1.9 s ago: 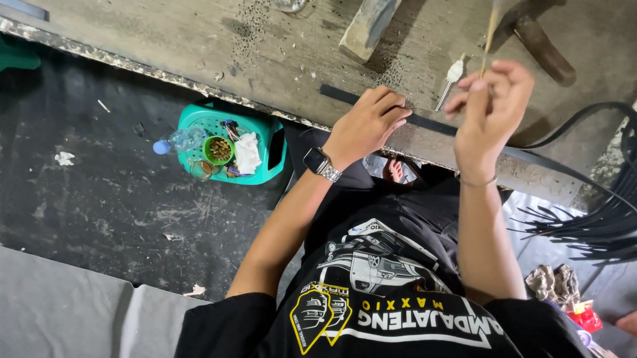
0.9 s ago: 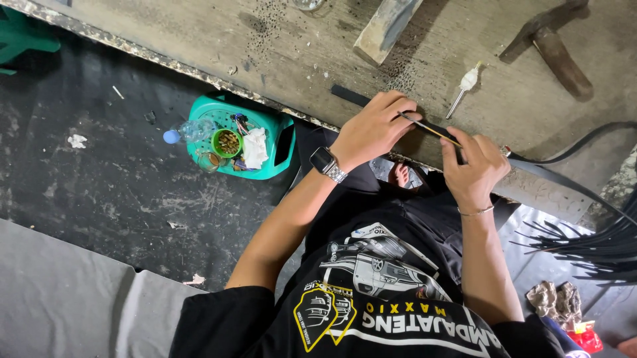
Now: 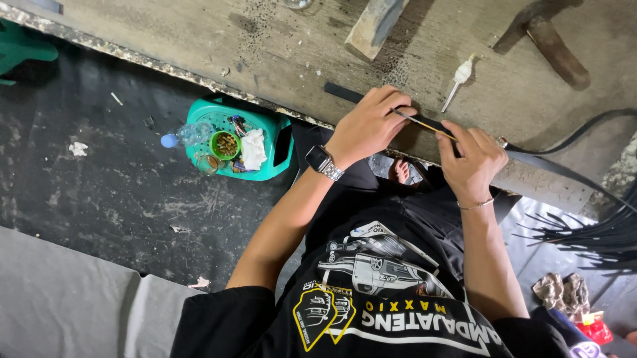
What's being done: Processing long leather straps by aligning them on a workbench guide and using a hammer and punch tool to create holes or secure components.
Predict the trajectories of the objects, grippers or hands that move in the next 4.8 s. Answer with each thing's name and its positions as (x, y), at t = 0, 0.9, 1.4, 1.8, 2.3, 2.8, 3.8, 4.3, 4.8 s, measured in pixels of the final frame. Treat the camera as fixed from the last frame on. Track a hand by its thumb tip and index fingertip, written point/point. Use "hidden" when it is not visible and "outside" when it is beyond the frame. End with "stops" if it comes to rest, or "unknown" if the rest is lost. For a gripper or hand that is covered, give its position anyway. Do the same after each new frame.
thin yellow-handled stick tool: (428, 126) (483, 114) (486, 110) (461, 100) (461, 104) (463, 105) (453, 101) (459, 119) (452, 119)
long black leather strap: (516, 155) (490, 147) (491, 146) (475, 142) (470, 140) (469, 141) (471, 140) (479, 143) (482, 144)
left hand: (409, 118)/(409, 116) (392, 115)/(395, 105) (386, 109)/(391, 105) stops
right hand: (439, 129)/(444, 124) (436, 111)/(420, 118) (439, 108)/(423, 117) (410, 102)/(398, 111) (412, 103)/(400, 110) (414, 102)/(401, 109) (402, 103)/(393, 115) (418, 112)/(407, 117) (415, 113)/(406, 117)

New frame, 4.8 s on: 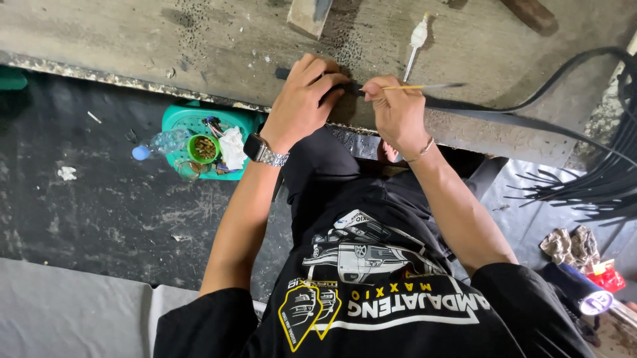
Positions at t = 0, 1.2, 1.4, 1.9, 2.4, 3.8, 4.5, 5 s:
thin yellow-handled stick tool: (414, 87) (434, 94) (428, 94) (414, 99) (466, 84) (426, 108) (477, 85) (460, 98)
long black leather strap: (446, 109) (458, 112) (456, 111) (454, 110) (472, 113) (466, 112) (486, 114) (482, 115)
left hand: (342, 88)/(346, 79) (369, 92)/(370, 84) (369, 92)/(369, 85) (369, 93)/(369, 84) (369, 92)/(369, 85) (384, 94)/(384, 87) (391, 98)/(397, 86) (396, 98)/(398, 91)
right hand: (374, 87)/(368, 93) (392, 90)/(383, 94) (387, 92)/(378, 94) (381, 94)/(375, 94) (419, 81)/(403, 92) (394, 98)/(390, 101) (429, 88)/(416, 95) (419, 95)/(407, 98)

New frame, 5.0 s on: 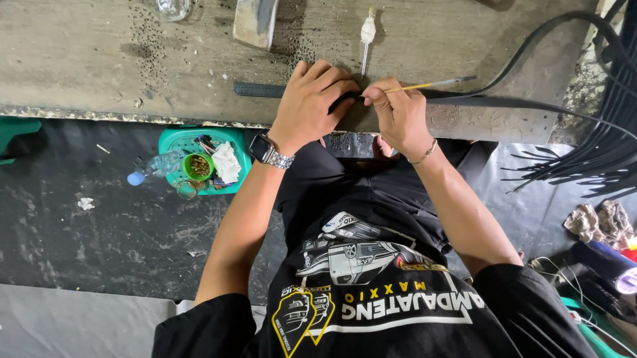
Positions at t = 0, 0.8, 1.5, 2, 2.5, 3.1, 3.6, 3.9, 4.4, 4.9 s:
thin yellow-handled stick tool: (418, 87) (456, 76) (443, 85) (418, 97) (461, 79) (464, 83) (445, 92) (440, 93) (427, 96) (484, 111)
long black leather strap: (443, 100) (457, 99) (455, 101) (451, 101) (470, 101) (469, 102) (464, 102) (463, 102) (460, 100) (482, 102)
left hand: (355, 95)/(355, 88) (354, 93)/(353, 88) (371, 93)/(372, 87) (371, 94)/(370, 87) (371, 93)/(372, 87) (384, 96)/(386, 88) stops
right hand: (375, 90)/(367, 93) (405, 80)/(393, 90) (399, 87)/(388, 91) (384, 93)/(379, 96) (419, 81)/(404, 89) (417, 83)/(403, 91) (406, 91)/(397, 95) (403, 93)/(395, 94) (396, 92)/(393, 100) (439, 93)/(419, 95)

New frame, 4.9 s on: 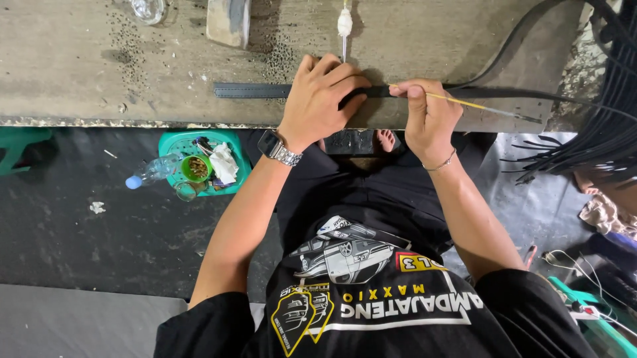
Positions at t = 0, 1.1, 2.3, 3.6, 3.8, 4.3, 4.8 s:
thin yellow-handled stick tool: (466, 103) (460, 85) (450, 87) (503, 106) (476, 99) (459, 92) (425, 102)
long black leather strap: (464, 85) (476, 81) (477, 81) (487, 79) (484, 82) (486, 85) (487, 87)
long black leather strap: (464, 93) (469, 94) (466, 97) (499, 98) (491, 99) (478, 99) (471, 100)
left hand: (367, 90)/(367, 85) (379, 93)/(378, 85) (378, 92)/(379, 83) (392, 93)/(393, 84) (392, 94)/(392, 84) (391, 93)/(393, 87) (388, 94)/(387, 86)
right hand: (417, 86)/(399, 89) (413, 83)/(398, 91) (406, 83)/(393, 91) (465, 89)/(442, 84) (436, 87)/(416, 92) (414, 89)/(406, 91) (400, 91)/(401, 96)

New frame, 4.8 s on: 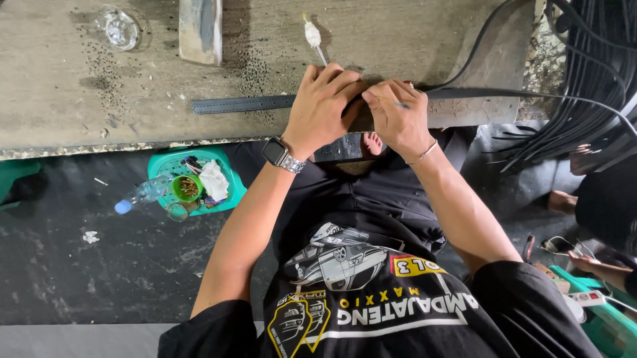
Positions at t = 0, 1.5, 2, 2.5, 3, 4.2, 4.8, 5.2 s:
thin yellow-handled stick tool: (396, 99) (417, 123) (416, 127) (413, 128) (416, 124) (434, 64) (449, 82) (432, 90)
long black leather strap: (453, 80) (460, 70) (460, 72) (460, 73) (461, 70) (468, 59) (466, 74) (462, 79)
long black leather strap: (440, 93) (474, 93) (477, 94) (476, 95) (475, 95) (418, 94) (458, 94) (454, 93)
left hand: (361, 95)/(359, 88) (363, 95)/(364, 88) (363, 95)/(364, 89) (364, 96)/(365, 88) (363, 95)/(364, 89) (378, 97)/(379, 87) stops
right hand: (371, 91)/(373, 96) (398, 90)/(394, 91) (397, 93)/(396, 96) (397, 92)/(397, 98) (397, 91)/(398, 96) (438, 76)/(422, 71) (398, 83)/(390, 91) (392, 87)/(389, 92)

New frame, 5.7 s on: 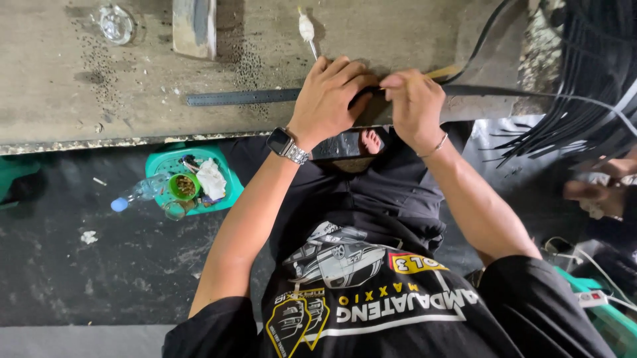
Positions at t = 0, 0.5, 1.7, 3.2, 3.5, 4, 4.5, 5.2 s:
thin yellow-handled stick tool: (438, 75) (476, 110) (351, 71) outside stops
long black leather strap: (460, 74) (463, 72) (413, 38) (437, 21) stops
long black leather strap: (453, 91) (475, 94) (424, 91) (360, 96) (384, 91) (437, 17) outside outside
left hand: (372, 90)/(373, 82) (366, 81)/(368, 75) (282, 65)/(289, 60) (301, 78)/(307, 71) (362, 94)/(357, 95) (372, 66)/(382, 66) (365, 61)/(368, 71) (353, 55)/(348, 30)
right hand: (398, 79)/(387, 85) (451, 88)/(425, 87) (349, 32)/(330, 18) (376, 98)/(376, 91) (401, 81)/(394, 82) (407, 58)/(396, 51) outside outside

